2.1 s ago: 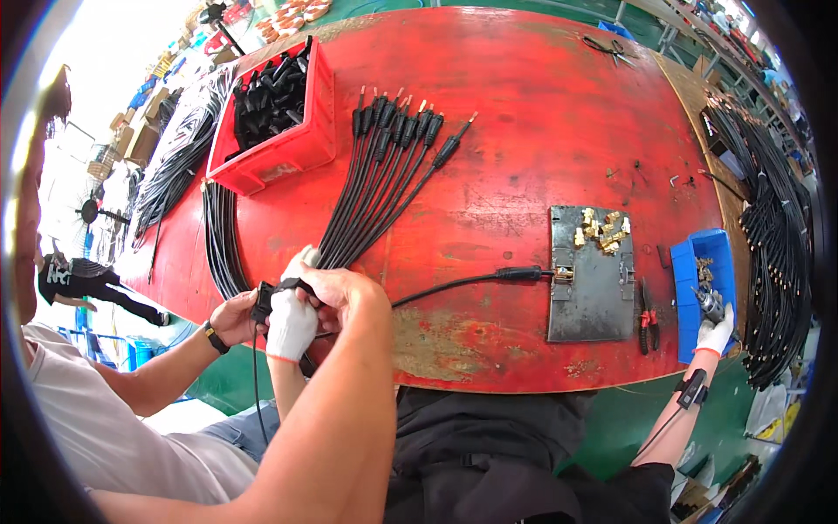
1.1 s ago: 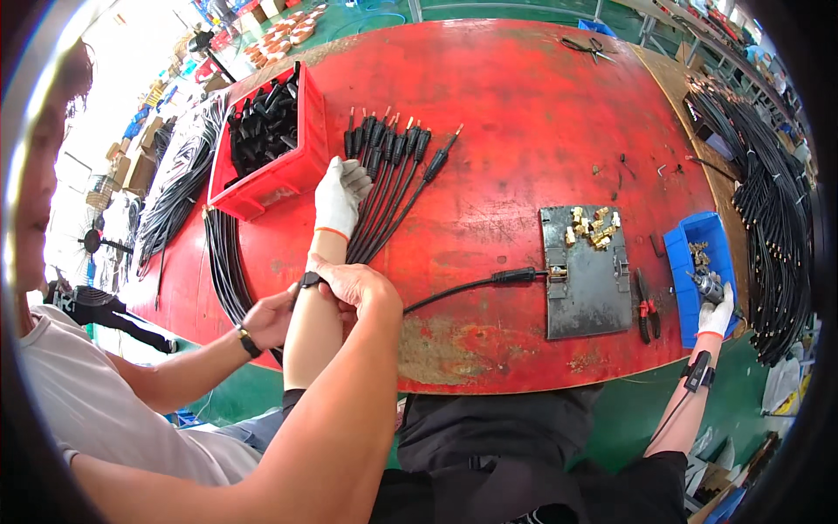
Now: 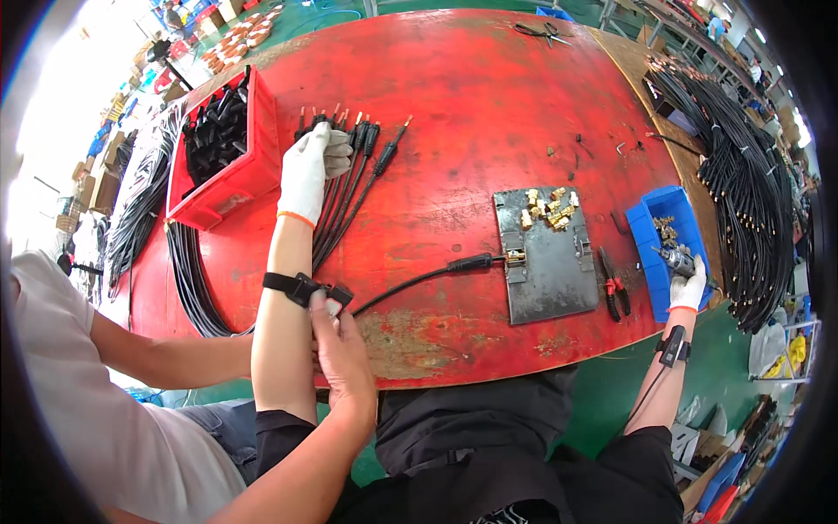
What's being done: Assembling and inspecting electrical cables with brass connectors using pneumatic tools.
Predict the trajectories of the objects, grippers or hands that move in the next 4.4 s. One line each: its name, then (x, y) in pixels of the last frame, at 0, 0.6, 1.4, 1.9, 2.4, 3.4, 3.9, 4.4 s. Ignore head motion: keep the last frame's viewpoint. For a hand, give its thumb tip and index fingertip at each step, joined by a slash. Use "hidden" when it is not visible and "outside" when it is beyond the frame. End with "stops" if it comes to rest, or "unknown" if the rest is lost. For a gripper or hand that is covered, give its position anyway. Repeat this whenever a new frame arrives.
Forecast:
pneumatic screwdriver with air hose: (680, 261) (689, 269) (683, 263) (681, 266) (679, 253) (615, 201) (558, 202) (553, 207)
black cable with sleeve and brass end: (458, 265) (458, 265) (458, 265) (458, 265) (458, 265) (431, 274) stops
left hand: (290, 323)/(296, 312) (332, 321)/(332, 299) (302, 186)/(318, 202) (293, 184)/(312, 193) (310, 185)/(331, 195) (502, 260)/(498, 253) (504, 266)/(497, 261) (507, 262)/(503, 259)
right hand: (695, 253)/(688, 247) (707, 261)/(701, 256) (702, 256)/(696, 253) (700, 259)/(694, 254) (698, 248)/(689, 242) (578, 195)/(602, 170) (520, 203)/(538, 187) (530, 201)/(546, 186)

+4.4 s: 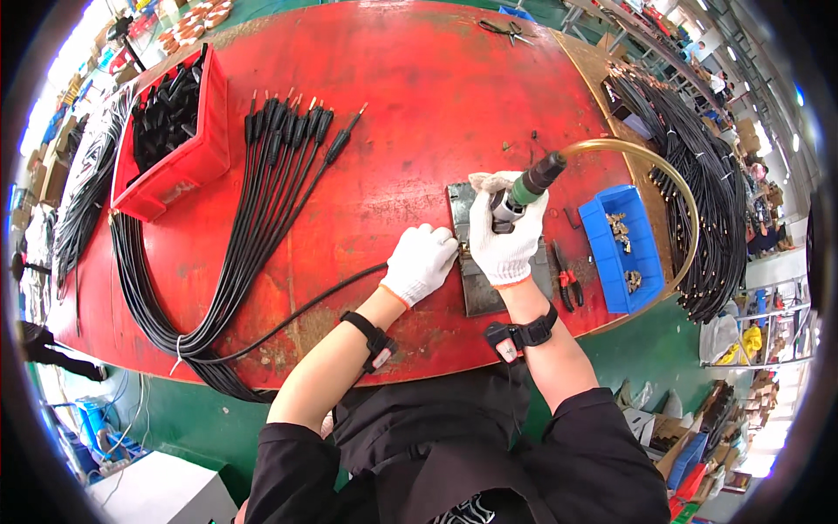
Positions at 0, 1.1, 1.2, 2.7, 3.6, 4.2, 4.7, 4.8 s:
pneumatic screwdriver with air hose: (516, 199) (633, 247) (642, 252) stops
black cable with sleeve and brass end: (382, 267) (374, 270) (378, 268) (443, 295) (435, 323) (448, 337) (440, 334) (435, 325)
left hand: (455, 255)/(450, 251) (448, 255)/(446, 249) (451, 255)/(449, 249) (454, 308)/(459, 288) (436, 334)/(439, 304) (438, 358)/(437, 329) (438, 348)/(438, 324) (436, 343)/(435, 319)
right hand: (483, 194)/(502, 179) (650, 229)/(651, 227) (653, 237)/(653, 235) (478, 309)/(478, 287) (490, 338)/(492, 322) (489, 347)/(492, 331) (490, 344)/(492, 326) (488, 335)/(491, 309)

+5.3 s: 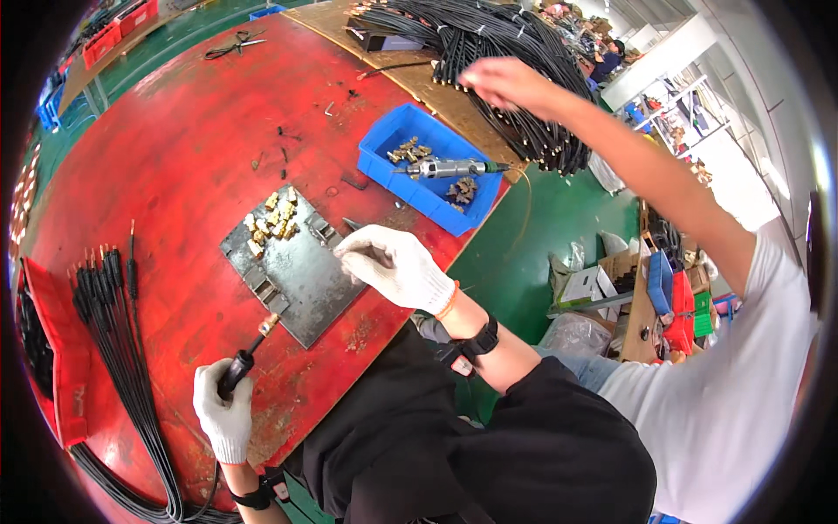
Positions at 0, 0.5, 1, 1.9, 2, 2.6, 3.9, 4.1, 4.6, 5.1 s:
black cable with sleeve and brass end: (236, 373) (279, 378) (274, 379) (302, 385) (303, 385) (319, 390) (262, 422) (252, 415) (234, 389) (246, 399)
left hand: (244, 383)/(232, 366) (285, 387)/(269, 373) (282, 389)/(264, 371) (304, 407)/(281, 382) (306, 407)/(283, 383) (315, 414)/(301, 391) (299, 398)/(292, 391) (291, 393)/(284, 381) (288, 387)/(285, 370) (283, 394)/(266, 365)
right hand: (348, 266)/(344, 258) (325, 309)/(318, 303) (322, 356)/(306, 336) (331, 375)/(314, 368) (330, 376)/(314, 370) (339, 384)/(323, 375) (272, 407)/(262, 401) (266, 408)/(255, 400) stops

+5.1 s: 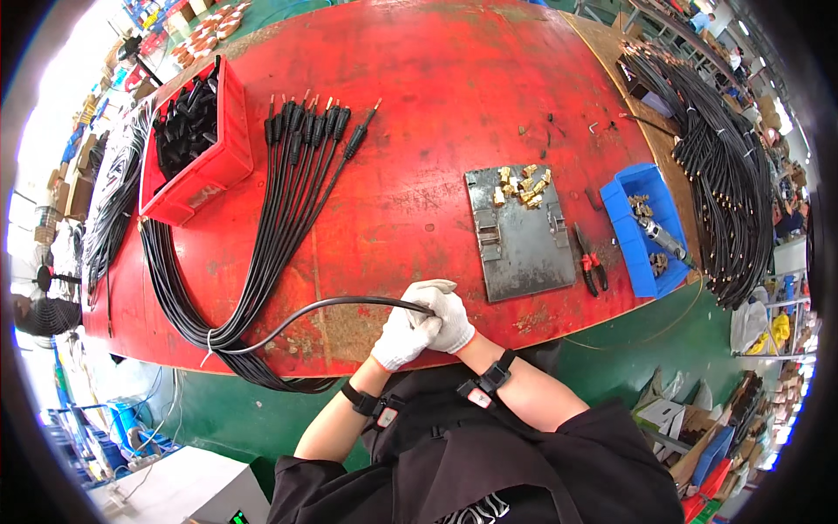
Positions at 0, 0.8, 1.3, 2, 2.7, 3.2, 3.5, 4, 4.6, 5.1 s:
black cable with sleeve and brass end: (390, 303) (367, 340) (310, 384) hidden hidden hidden hidden hidden hidden hidden
black cable with sleeve and copper tip: (355, 141) (355, 141) (355, 141) (355, 141) (343, 139) (416, 195) (467, 286) (490, 312) (498, 307) (490, 320)
left hand: (440, 320)/(440, 288) (283, 284)/(336, 301) (288, 322)/(276, 309) (326, 192)/(315, 180) (337, 174)/(319, 173) (376, 228)/(377, 214) (458, 319)/(467, 264) (496, 318)/(495, 309) (492, 314)/(480, 314) (485, 326)/(485, 321)
right hand: (404, 317)/(406, 304) (363, 357)/(360, 330) (475, 290)/(471, 281) (516, 275)/(512, 271) (511, 272)/(509, 269) (504, 284)/(501, 272) (491, 281)/(484, 262) (519, 305)/(526, 314) (519, 292)/(529, 301) (536, 285)/(519, 328)

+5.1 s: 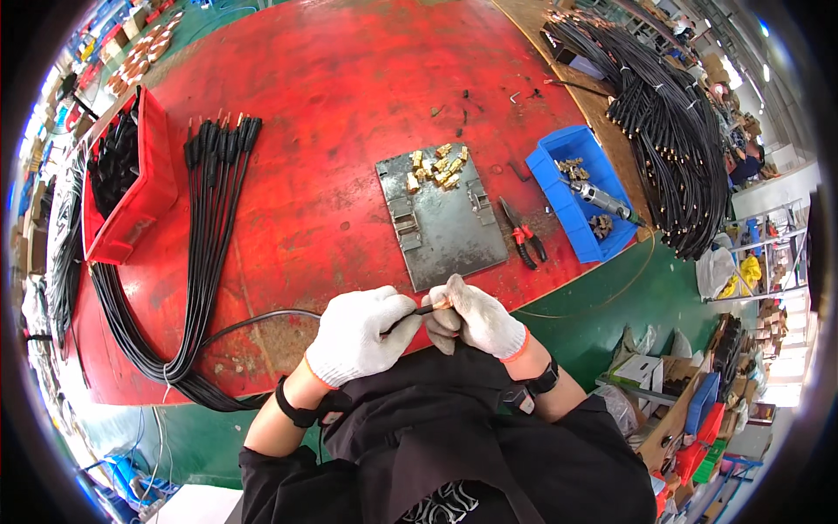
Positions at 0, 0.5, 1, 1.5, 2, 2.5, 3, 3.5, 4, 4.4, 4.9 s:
pneumatic screwdriver with air hose: (602, 199) (602, 199) (602, 199) (602, 199) (602, 199) (602, 199) (602, 199) (602, 199) (602, 199) (589, 196) (561, 147)
black cable with sleeve and copper tip: (406, 316) (407, 306) (388, 291) (385, 286) (381, 290) (385, 297) (384, 283) (375, 251) (314, 245) (306, 247) (314, 243)
small brass connector: hidden hidden (449, 188) (443, 249) (436, 265) (434, 270) (425, 275) (407, 239) (401, 224) stops
left hand: (409, 321)/(408, 316) (408, 312)/(404, 305) (424, 292)/(422, 251) (405, 281)/(410, 264) (402, 278)/(410, 258) (407, 285)/(415, 269) (409, 289)/(412, 276) (387, 252)/(387, 243) (384, 235)/(380, 230) (378, 233)/(373, 229) (390, 232)/(385, 229)
right hand: (456, 272)/(447, 319) (430, 288)/(435, 310) (451, 202)/(450, 188) (452, 253)/(454, 239) (439, 277)/(451, 260) (437, 279)/(450, 265) (432, 285)/(434, 270) (417, 244)/(417, 234) (546, 197)/(561, 182) (605, 186)/(598, 185) (542, 123)/(570, 100)

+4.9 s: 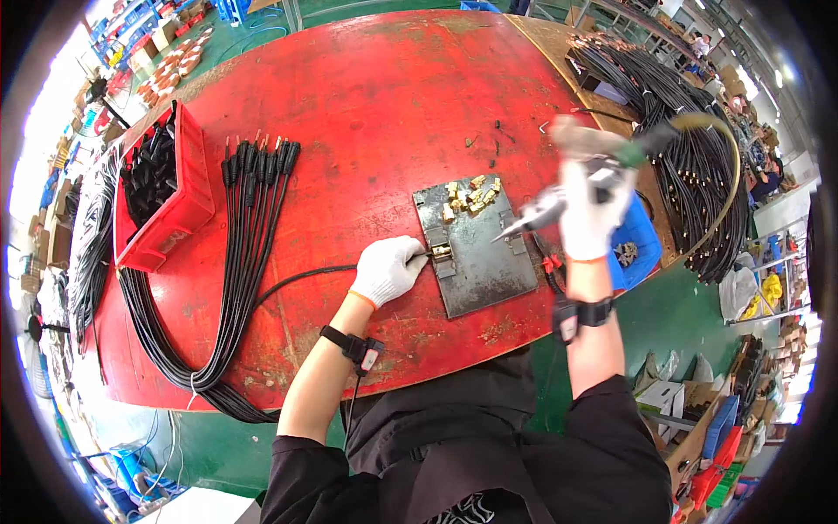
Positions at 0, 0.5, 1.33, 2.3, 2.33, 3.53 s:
pneumatic screwdriver with air hose: (589, 183) (457, 189) (452, 200) (615, 214) (620, 216) (615, 224)
black cable with sleeve and copper tip: (352, 267) (360, 267) (361, 263) (357, 268) (358, 268) (388, 303)
small brass connector: (441, 252) (441, 252) (441, 252) (441, 252) (441, 252) (490, 279)
left hand: (425, 259)/(421, 256) (424, 258)/(424, 253) (426, 256)/(422, 253) (420, 263)/(416, 261) (421, 262)/(417, 259) (370, 320)/(365, 298)
right hand: (572, 159)/(597, 136) (431, 195)/(448, 174) (428, 199)/(447, 178) (636, 203)/(627, 202) (636, 203)/(629, 204) (471, 293)/(473, 273)

